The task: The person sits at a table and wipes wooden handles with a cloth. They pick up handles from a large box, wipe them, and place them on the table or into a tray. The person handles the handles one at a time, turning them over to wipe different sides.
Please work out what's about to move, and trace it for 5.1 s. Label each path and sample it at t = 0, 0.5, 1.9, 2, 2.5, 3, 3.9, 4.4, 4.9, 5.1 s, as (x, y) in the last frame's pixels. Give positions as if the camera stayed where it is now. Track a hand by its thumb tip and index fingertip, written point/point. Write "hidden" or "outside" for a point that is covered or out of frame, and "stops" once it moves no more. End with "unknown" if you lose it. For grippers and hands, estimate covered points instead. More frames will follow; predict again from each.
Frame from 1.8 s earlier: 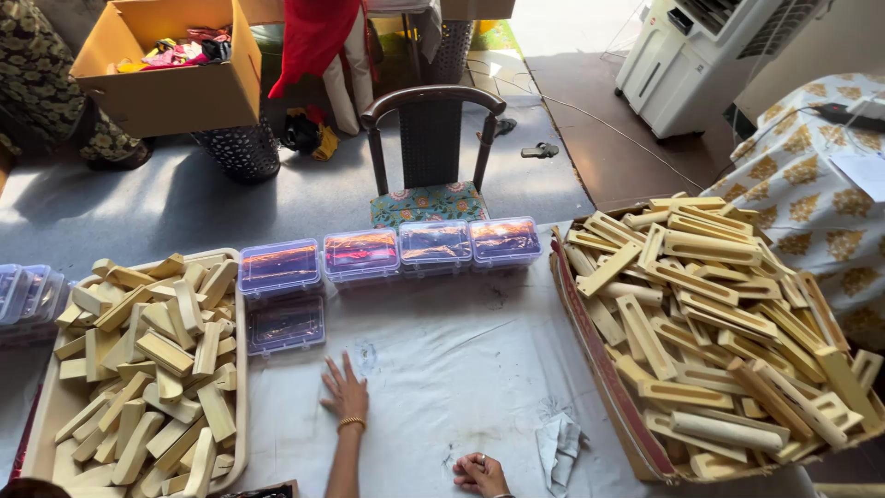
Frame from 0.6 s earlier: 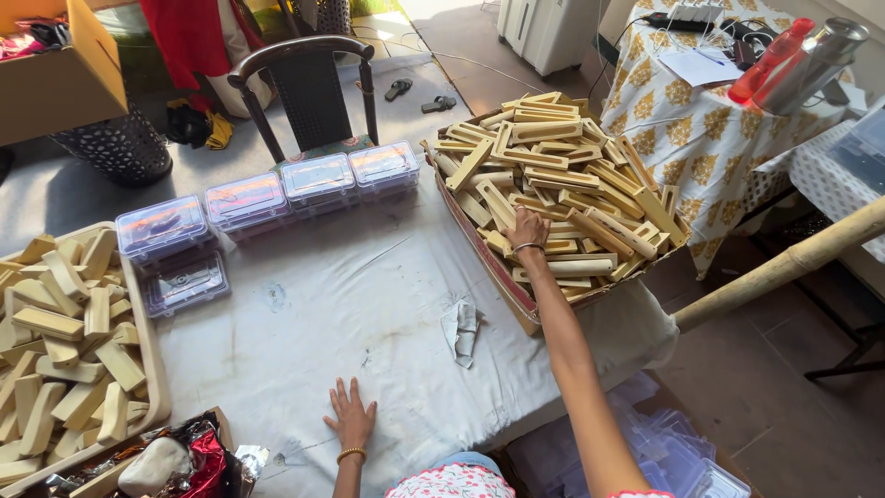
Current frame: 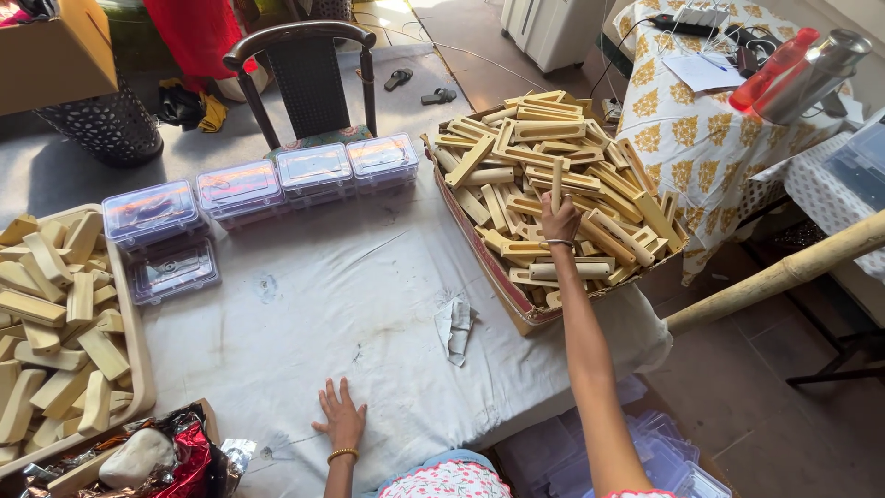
pale grey wiping cloth: (455, 328) (455, 328) (455, 328) (455, 328) (455, 328) (455, 328) (460, 322) (340, 386) (351, 387) (356, 376)
darker tan grooved wooden handle: (607, 239) (607, 239) (607, 239) (607, 239) (604, 235) (402, 330) (332, 374) (350, 369) stops
pale grooved wooden handle: (557, 187) (515, 238) (639, 246) (638, 238) (618, 230) (416, 347) (391, 328) stops
left hand: (364, 406)/(344, 377) (365, 404)/(344, 374) (379, 408)/(355, 373) (380, 408)/(355, 373) (380, 409)/(354, 373) (364, 350)/(400, 345) (334, 384)/(332, 370) stops
right hand: (543, 191)/(550, 196) (511, 261)/(508, 230) (631, 254)/(659, 231) (624, 247)/(651, 223) (617, 235)/(604, 208) (415, 340)/(402, 328) (456, 332)/(465, 317) (348, 392)/(332, 378) (358, 390)/(350, 371) (360, 385)/(350, 370)

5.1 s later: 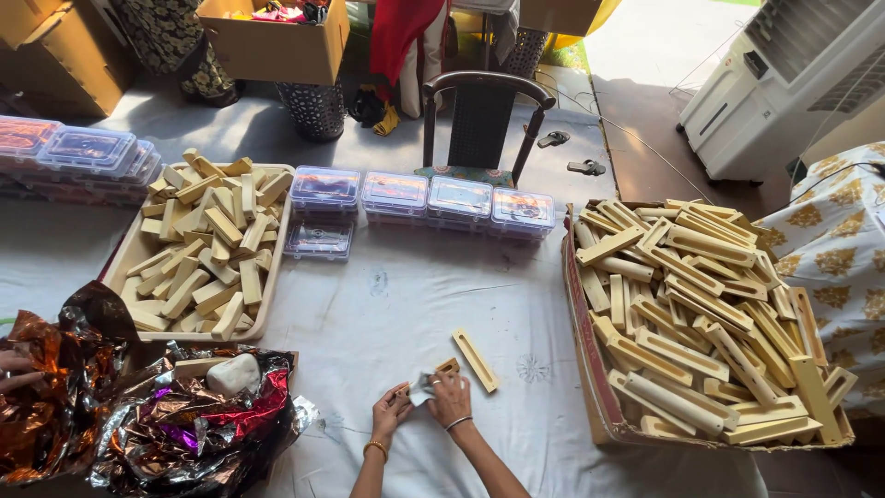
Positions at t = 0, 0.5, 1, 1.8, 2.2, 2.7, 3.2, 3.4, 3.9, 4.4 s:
pale grey wiping cloth: (423, 390) (437, 376) (437, 373) (407, 393) (409, 391) (407, 389) (400, 393) (437, 369) (421, 378) (406, 383)
right hand: (426, 401)/(423, 382) (422, 392)/(434, 377) (426, 374)/(438, 371) (394, 408)/(409, 387) (393, 403)/(407, 383) (396, 404)/(407, 380) (389, 417)/(400, 385) (421, 387)/(433, 367) (429, 387)/(425, 374) (412, 388)/(412, 386)

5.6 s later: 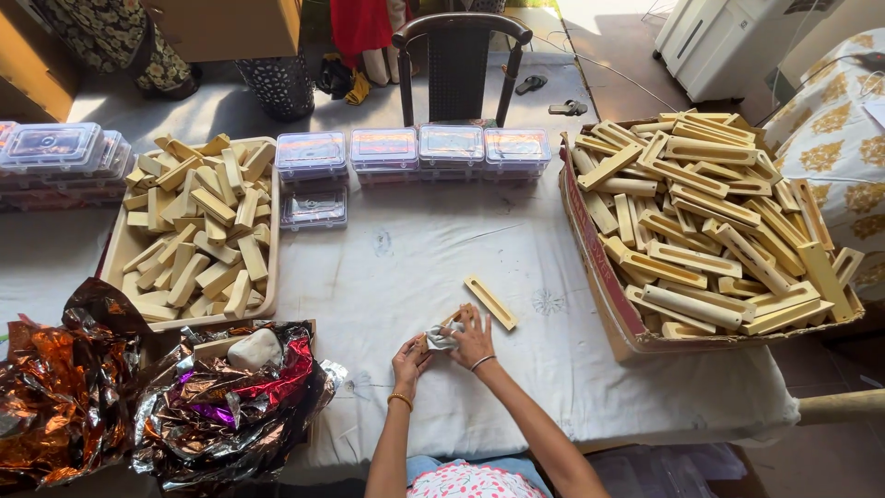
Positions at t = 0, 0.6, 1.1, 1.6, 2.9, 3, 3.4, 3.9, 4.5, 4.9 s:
pale grey wiping cloth: (441, 336) (454, 334) (438, 346) (434, 349) (453, 325) (459, 316) (431, 338) (454, 321) (466, 312) (448, 332)
darker tan grooved wooden handle: (442, 329) (444, 328) (449, 331) (452, 333) (453, 327) (449, 327) (454, 324) (452, 326) (455, 326) (458, 320)
right hand: (445, 357)/(443, 331) (457, 353)/(450, 326) (448, 361)/(440, 336) (443, 350)/(439, 333) (440, 348)/(447, 310) (443, 333)/(458, 298) (419, 357)/(423, 324) (434, 335)/(450, 300) (444, 324)/(464, 290) (440, 357)/(440, 319)

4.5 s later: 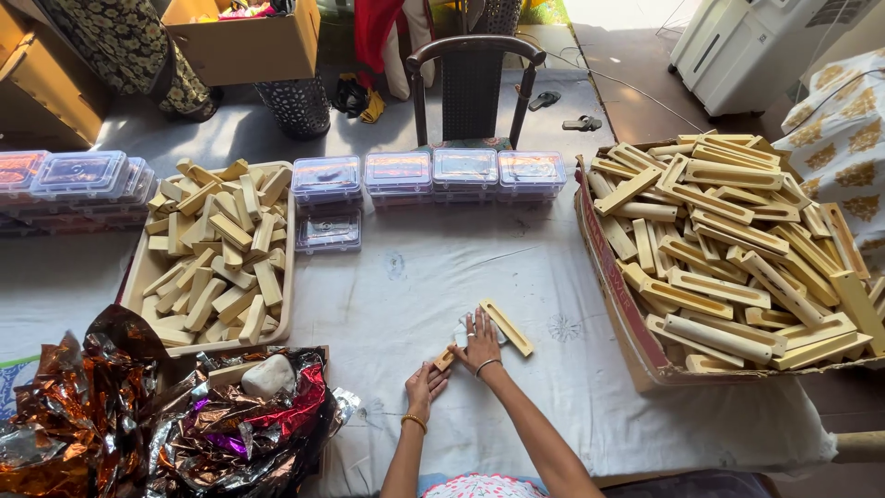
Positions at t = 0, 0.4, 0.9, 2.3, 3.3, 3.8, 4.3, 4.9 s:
pale grey wiping cloth: (469, 333) (450, 356) (433, 359) (444, 359) (507, 332) (425, 360) (462, 347) (471, 340)
left hand: (425, 359)/(437, 360) (422, 356)/(434, 362) (422, 349)/(430, 363) (441, 360)/(435, 356) (451, 367)/(444, 348) (424, 365)/(422, 350) (411, 354)/(415, 346) (440, 358)/(449, 357)
right hand: (446, 346)/(466, 311) (442, 381)/(442, 342) (422, 388)/(426, 350) (452, 375)/(436, 357) (514, 334)/(518, 324) (426, 376)/(413, 352) (441, 357)/(452, 328) (464, 353)/(465, 329)

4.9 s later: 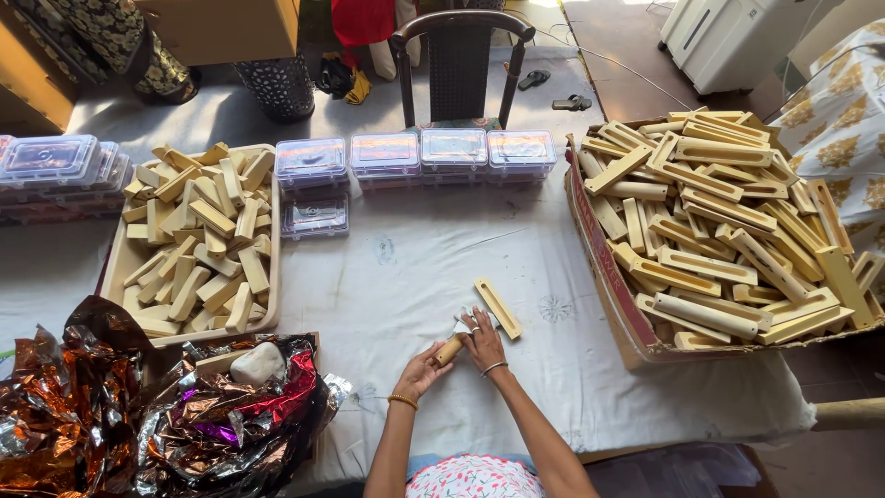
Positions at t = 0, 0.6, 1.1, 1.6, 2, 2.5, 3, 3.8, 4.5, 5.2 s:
pale grey wiping cloth: (467, 324) (432, 346) (436, 338) (455, 314) (437, 348) (469, 327) (442, 336) (465, 325) (432, 345) (426, 349)
left hand: (436, 342)/(446, 342) (404, 339)/(433, 337) (400, 342)/(435, 337) (431, 348)/(438, 342) (428, 352)/(432, 347) (416, 346)/(426, 334) (406, 343)/(421, 333) (414, 341)/(423, 332) (406, 341)/(419, 335) (402, 343)/(421, 335)
right hand: (460, 337)/(460, 313) (429, 371)/(417, 350) (423, 360)/(428, 330) (448, 330)/(447, 312) (410, 373)/(410, 350) (455, 337)/(465, 312) (454, 346)/(446, 330) (462, 337)/(462, 322) (425, 372)/(418, 338) (416, 372)/(416, 338)

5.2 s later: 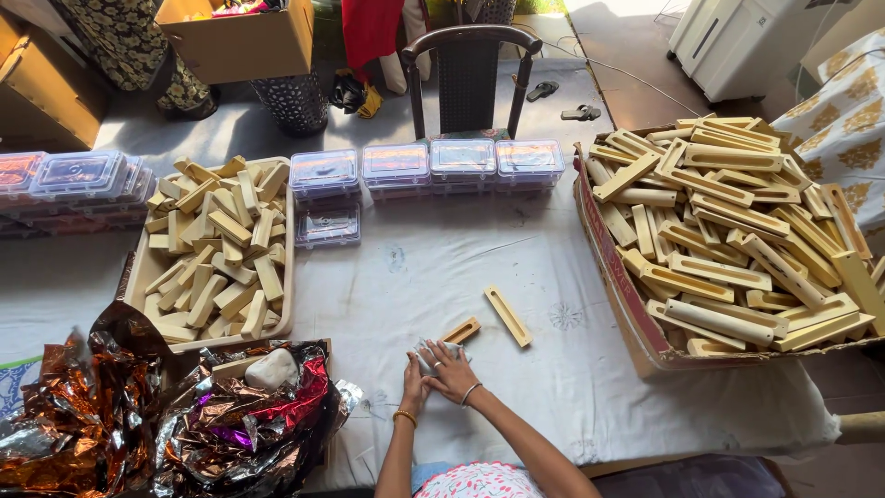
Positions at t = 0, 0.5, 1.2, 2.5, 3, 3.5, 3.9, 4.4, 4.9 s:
pale grey wiping cloth: (431, 356) (435, 347) (462, 320) (445, 347) (439, 359) (459, 333) (436, 354) (455, 338) (458, 328)
darker tan grooved wooden handle: (449, 340) (449, 339) (441, 343) (456, 339) (453, 344) (445, 348) (454, 342) (445, 347) (460, 311)
left hand: (408, 350)/(427, 342) (413, 349)/(426, 346) (425, 352)/(426, 341) (424, 353)/(426, 343) (405, 349)/(427, 350) (410, 347)/(432, 345) (410, 346)/(430, 345) (418, 342)/(440, 343) (448, 332)/(450, 315)
right hand: (421, 379)/(421, 345) (424, 362)/(432, 329) (456, 325)/(464, 302) (463, 359)/(440, 332) (436, 381)/(414, 354) (447, 344)/(462, 315) (433, 369)/(432, 337) (445, 350)/(459, 325) (465, 326)/(472, 319)

